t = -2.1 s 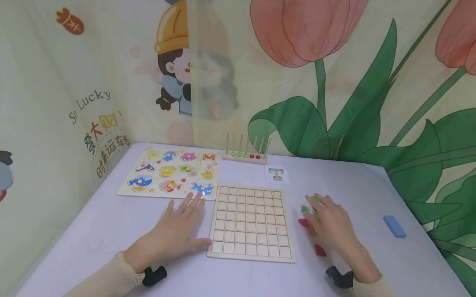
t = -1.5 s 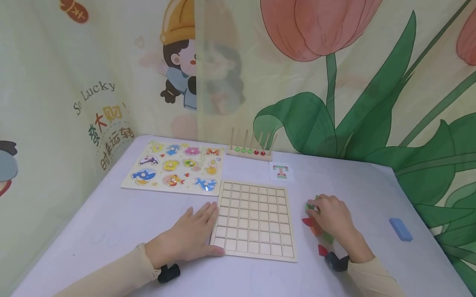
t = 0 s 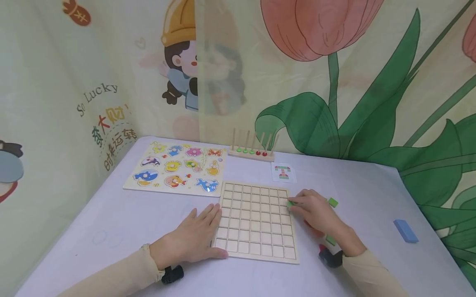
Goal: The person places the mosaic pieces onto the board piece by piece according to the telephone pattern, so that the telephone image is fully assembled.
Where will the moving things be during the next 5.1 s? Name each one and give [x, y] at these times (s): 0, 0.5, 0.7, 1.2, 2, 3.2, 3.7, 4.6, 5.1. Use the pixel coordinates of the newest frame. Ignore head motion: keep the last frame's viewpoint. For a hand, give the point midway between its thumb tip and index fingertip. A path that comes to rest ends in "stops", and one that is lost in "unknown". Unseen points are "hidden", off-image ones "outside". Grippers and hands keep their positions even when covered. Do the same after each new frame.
light green square tile: [292, 204] [276, 207] stops
red quarter-circle tile: [309, 223] [309, 223] [309, 223] [309, 223] [309, 223] [306, 217] [305, 215] [293, 202] [277, 197]
right hand: [288, 206] [273, 210] [271, 210] [271, 210] [302, 211] [305, 219] [301, 218] [288, 206] [272, 200]

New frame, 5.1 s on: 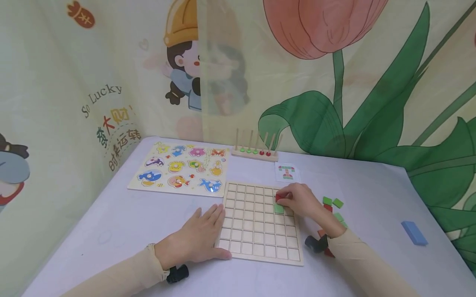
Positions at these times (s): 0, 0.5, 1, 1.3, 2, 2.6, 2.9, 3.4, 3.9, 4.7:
green square tile: [327, 201] [327, 201] [327, 201] [327, 201] [327, 201] [328, 200] [326, 201] [319, 201] [304, 198] [269, 198]
right hand: [275, 200] [275, 200] [274, 200] [281, 195] [320, 202] [325, 201] [323, 203] [318, 203] [302, 199] [267, 199]

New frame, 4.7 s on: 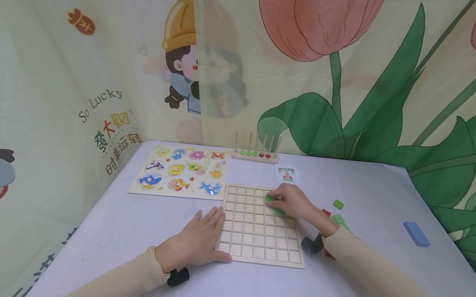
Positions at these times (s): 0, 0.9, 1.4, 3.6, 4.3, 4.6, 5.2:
green square tile: [338, 205] [338, 205] [338, 205] [334, 203] [286, 193] [267, 197] [259, 200]
right hand: [267, 200] [265, 202] [268, 199] [330, 204] [284, 195] [265, 199] [256, 201]

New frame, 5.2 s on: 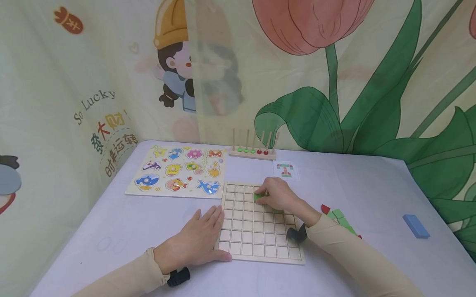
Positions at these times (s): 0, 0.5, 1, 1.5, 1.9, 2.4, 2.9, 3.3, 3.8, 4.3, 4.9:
light green square tile: [338, 214] [338, 214] [338, 214] [338, 214] [338, 214] [337, 213] [337, 212] [337, 212] [309, 201] [267, 195] [250, 195]
right hand: [254, 199] [256, 198] [281, 192] [326, 203] [337, 212] [335, 214] [334, 213] [335, 214] [306, 204] [262, 198] [246, 196]

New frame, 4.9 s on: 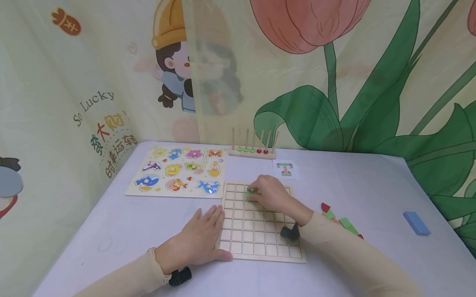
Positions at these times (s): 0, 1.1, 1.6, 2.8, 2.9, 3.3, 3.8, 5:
red quarter-circle tile: [325, 207] [325, 207] hidden [323, 204] [322, 203] [321, 206] [318, 205] [250, 192]
right hand: [246, 196] [251, 194] [299, 200] [317, 207] [317, 205] [318, 209] [315, 209] [247, 196]

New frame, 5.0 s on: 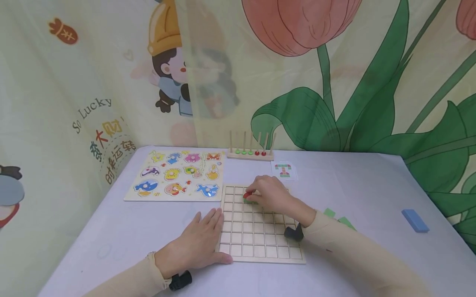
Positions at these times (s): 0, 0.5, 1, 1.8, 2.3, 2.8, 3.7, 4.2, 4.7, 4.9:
red quarter-circle tile: [248, 194] [239, 197] stops
light green square tile: [329, 213] [329, 213] [329, 213] [329, 213] hidden hidden [329, 212] [327, 212] [318, 208] [306, 206]
right hand: [245, 197] [236, 200] [235, 201] [243, 196] [283, 196] [318, 208] [326, 215] [326, 215] [317, 210] [303, 208]

